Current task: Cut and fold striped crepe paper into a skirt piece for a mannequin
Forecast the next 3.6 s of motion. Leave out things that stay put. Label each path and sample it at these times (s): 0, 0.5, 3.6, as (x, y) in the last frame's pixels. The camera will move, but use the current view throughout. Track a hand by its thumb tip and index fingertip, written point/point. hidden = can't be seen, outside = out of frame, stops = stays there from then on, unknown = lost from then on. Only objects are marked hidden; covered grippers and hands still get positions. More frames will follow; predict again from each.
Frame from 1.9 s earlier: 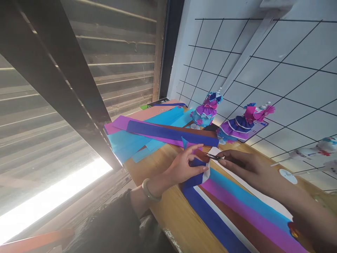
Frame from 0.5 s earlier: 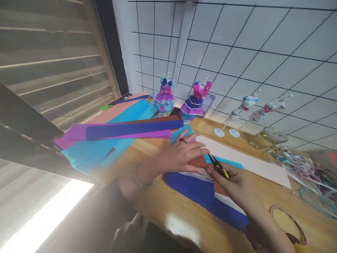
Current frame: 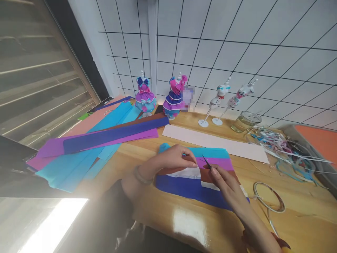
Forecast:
striped crepe paper sheet: (199, 176) (199, 177) (169, 172)
yellow and black thread snips: (210, 167) (195, 166) (319, 224)
left hand: (196, 166)/(197, 167) (190, 166)/(190, 165) (111, 149)/(109, 147)
right hand: (211, 170)/(203, 169) (195, 174)/(190, 170) (237, 195)/(233, 190)

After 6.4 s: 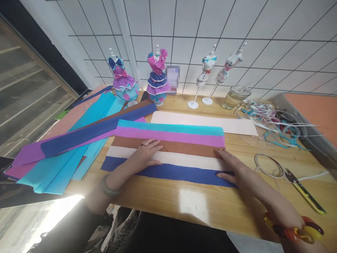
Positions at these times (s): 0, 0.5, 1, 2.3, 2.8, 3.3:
striped crepe paper sheet: (168, 150) (172, 151) (175, 152) stops
right hand: (218, 172)/(217, 151) (202, 157)/(203, 138) (192, 154)/(194, 137) unknown

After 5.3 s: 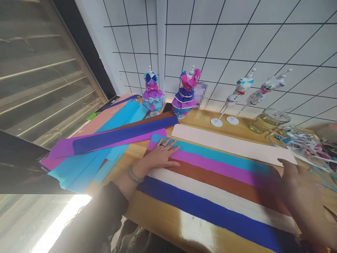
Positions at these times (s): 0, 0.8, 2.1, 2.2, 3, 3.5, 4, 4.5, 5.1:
white strip of tape: hidden hidden hidden hidden hidden hidden hidden outside (295, 214)
left hand: (179, 167)/(180, 146) (185, 186)/(187, 155) (184, 180)/(184, 153) stops
right hand: (262, 166)/(272, 157) (203, 181)/(204, 163) (186, 166)/(188, 149) (183, 164)/(184, 148) (186, 174)/(185, 155) (224, 176)/(222, 158) outside/(330, 202) (322, 252)/outside (280, 229)/(267, 227)

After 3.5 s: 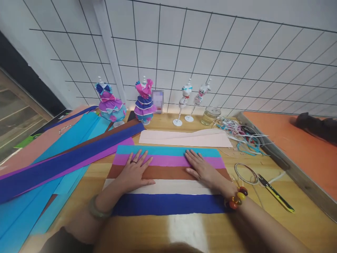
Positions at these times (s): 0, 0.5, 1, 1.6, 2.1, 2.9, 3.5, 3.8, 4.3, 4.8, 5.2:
yellow and black thread snips: (275, 193) (275, 193) (275, 193) (275, 193) (273, 187) (251, 196) (244, 191) (273, 188) (301, 209) stops
white strip of tape: hidden hidden (252, 209) (233, 181) (229, 200) (225, 201) (226, 201) (229, 201) (257, 201) (209, 164) (215, 183)
right hand: (187, 169)/(184, 153) (250, 164)/(247, 164) (251, 201)/(257, 212) (227, 196)/(221, 199) (281, 195)/(274, 190) (252, 201)/(248, 192) (243, 198)/(238, 189) (271, 197)/(270, 192) (257, 207)/(248, 190) (265, 193)/(258, 192) (247, 204)/(241, 208)

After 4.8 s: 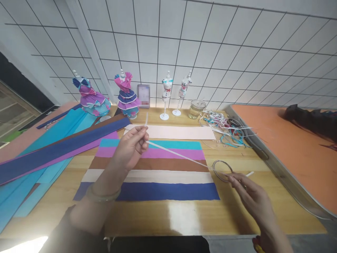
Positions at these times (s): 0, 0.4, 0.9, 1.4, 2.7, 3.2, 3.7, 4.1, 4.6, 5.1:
white strip of tape: (178, 154) (179, 171) (186, 200) (175, 188) (177, 165) (178, 162) (174, 174) (181, 171) (180, 168) (180, 164)
left hand: (147, 130)/(147, 130) (163, 145)/(161, 145) (192, 176)/(192, 182) (185, 164)/(193, 172) (181, 164)/(184, 171) (182, 162)/(187, 158) (177, 156)/(182, 155) (181, 171)/(185, 177) (183, 175)/(191, 176) (178, 178)/(188, 161)
right hand: (231, 181)/(227, 180) (206, 189)/(202, 194) (194, 175)/(191, 178) (194, 177)/(197, 188) (181, 176)/(174, 175) (180, 180)/(176, 178) (177, 181)/(175, 171) (190, 180)/(190, 189) (185, 171)/(184, 181) (180, 172)/(176, 170)

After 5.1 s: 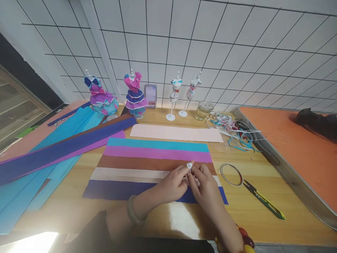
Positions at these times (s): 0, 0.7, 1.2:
white strip of tape: (190, 166) (196, 168) (196, 170)
left hand: (188, 180)/(198, 163) (194, 195)/(201, 169) (193, 183)/(201, 174)
right hand: (189, 174)/(185, 172) (198, 169)/(195, 173) (198, 171)/(193, 175)

